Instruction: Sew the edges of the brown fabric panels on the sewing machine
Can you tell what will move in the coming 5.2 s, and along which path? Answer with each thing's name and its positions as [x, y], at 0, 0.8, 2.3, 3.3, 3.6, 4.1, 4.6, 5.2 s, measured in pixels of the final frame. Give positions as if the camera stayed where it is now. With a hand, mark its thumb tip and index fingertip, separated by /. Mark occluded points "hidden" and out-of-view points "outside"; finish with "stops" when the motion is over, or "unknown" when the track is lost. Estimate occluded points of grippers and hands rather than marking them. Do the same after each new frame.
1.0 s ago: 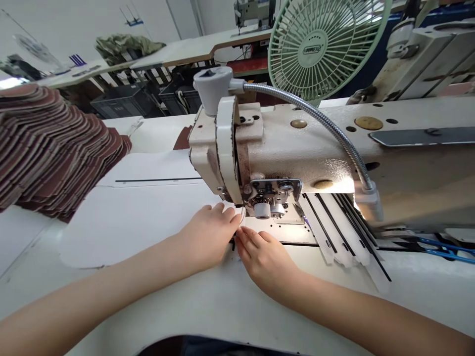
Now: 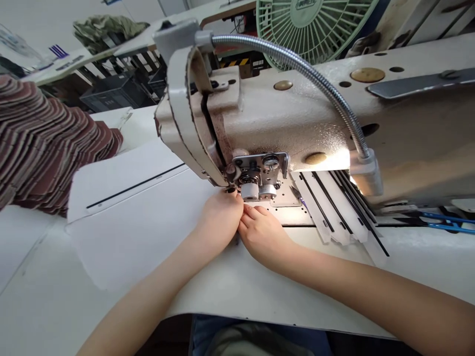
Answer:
sewn brown fabric panel with white backing: [145, 206] [148, 202] [159, 195] [132, 252] [99, 293] [10, 253] outside outside
left hand: [230, 207]/[236, 206] [224, 210]/[232, 214] [234, 209]/[238, 210] [73, 317]/[107, 282] [44, 354]/[87, 313] unknown
right hand: [240, 224]/[235, 221] [239, 225]/[231, 215] [243, 219]/[227, 222] [230, 223]/[224, 219] [184, 240]/[197, 242] [161, 244]/[171, 252] [172, 231]/[155, 216] [178, 296]/[154, 302]

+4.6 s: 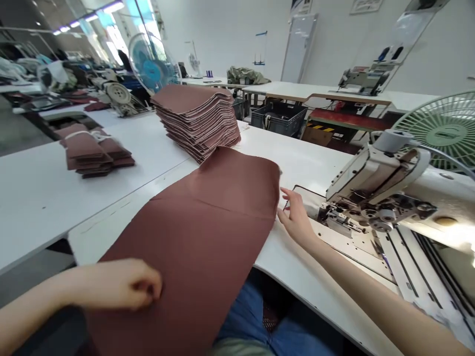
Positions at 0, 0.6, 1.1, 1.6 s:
sewn brown fabric panel with white backing: [193, 237] [203, 234] [212, 219] [212, 219]
right hand: [280, 208]/[274, 192] [277, 247]/[261, 239] [289, 243]/[272, 234] [287, 237]/[271, 233]

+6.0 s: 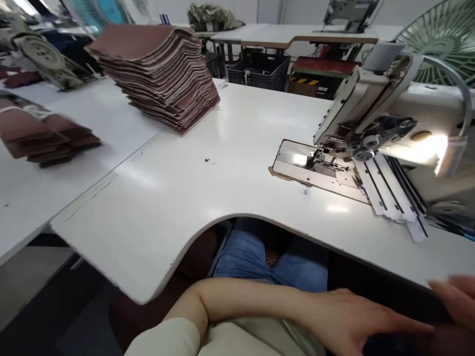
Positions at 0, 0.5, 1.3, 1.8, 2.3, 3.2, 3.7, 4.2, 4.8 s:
curved brown fabric piece with black tabs: hidden [291, 220] [227, 183] [215, 215] [222, 202] [240, 186] [243, 190] [253, 196] [276, 210]
brown panel with white backing and black stripe: [134, 40] [134, 40] [134, 40] [134, 40] [134, 40] [140, 35] [132, 88] [118, 174] [213, 189]
left hand: outside/[456, 347] [267, 191]/[265, 173] [226, 207]/[232, 211] [227, 151]/[226, 156] [225, 152]/[234, 147] [164, 47]/[135, 26] unknown

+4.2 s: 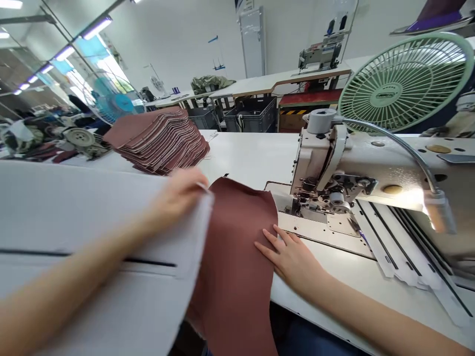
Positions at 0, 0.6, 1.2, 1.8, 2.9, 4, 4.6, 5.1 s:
curved brown fabric piece with black tabs: [237, 257] [263, 275] [241, 194] [242, 197] [251, 199] [261, 198] stops
brown panel with white backing and black stripe: [89, 262] [200, 246] [190, 257] [189, 249] [195, 242] [213, 249] stops
left hand: [230, 196]/[228, 197] [269, 197]/[272, 196] [274, 211]/[281, 206] [267, 214]/[277, 207] [271, 210]/[282, 206] [289, 212]/[295, 212] [289, 213]/[297, 213] [293, 215]/[299, 211]
right hand: [270, 260]/[255, 244] [265, 274]/[257, 255] [256, 292]/[246, 273] [250, 292]/[244, 270] [260, 268]/[259, 262] [291, 268]/[285, 261] [289, 267]/[284, 261] [292, 266]/[289, 262]

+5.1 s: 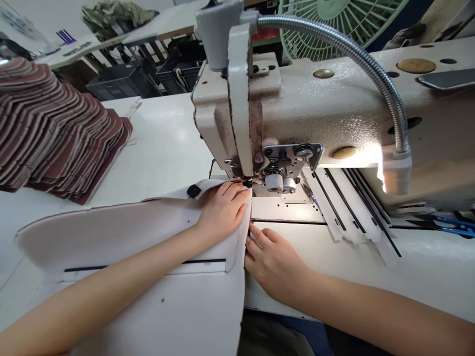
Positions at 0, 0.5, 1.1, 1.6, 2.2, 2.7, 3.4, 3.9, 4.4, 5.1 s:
curved brown fabric piece with black tabs: [197, 191] [193, 180] [184, 162] [235, 306] [233, 283] [243, 265] [241, 237] [236, 221] [185, 105] [167, 113]
brown panel with white backing and black stripe: [145, 277] [151, 266] [151, 249] [156, 233] [157, 211] [160, 197] [158, 180] [158, 166] [154, 167] [139, 203]
left hand: [243, 200]/[250, 192] [235, 222]/[249, 208] [234, 337]/[250, 245] [214, 291]/[253, 246] [215, 254]/[243, 238] [220, 239]/[245, 227] [224, 217]/[243, 215] [226, 209]/[241, 208] unknown
right hand: [247, 261]/[245, 255] [247, 274]/[243, 264] [242, 279]/[239, 269] [243, 285]/[236, 270] [240, 272]/[229, 252] [258, 293]/[235, 242] [260, 247]/[242, 226] [255, 222]/[241, 208] [252, 223]/[240, 206] [251, 213]/[245, 212]

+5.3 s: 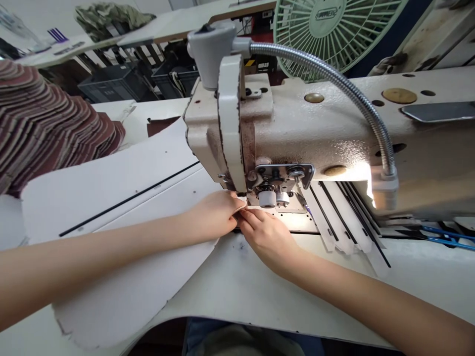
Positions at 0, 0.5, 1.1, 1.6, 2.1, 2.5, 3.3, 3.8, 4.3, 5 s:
curved brown fabric piece with black tabs: [160, 126] [156, 130] [144, 134] [134, 136] [129, 138] [134, 143] [2, 236] [71, 342] outside outside
brown panel with white backing and black stripe: [134, 216] [148, 213] [162, 204] [166, 196] [165, 198] [179, 194] [59, 302] outside outside [130, 317]
left hand: [228, 214]/[233, 221] [226, 212]/[235, 217] [229, 208]/[243, 206] [235, 204]/[239, 208] unknown
right hand: [247, 223]/[238, 218] [251, 223]/[240, 215] [259, 215]/[244, 206] [254, 217]/[243, 209] [251, 219]/[242, 209] [249, 221]/[242, 215] [157, 281]/[148, 247] [115, 290]/[135, 296] [171, 302]/[139, 306] [214, 265]/[194, 252]

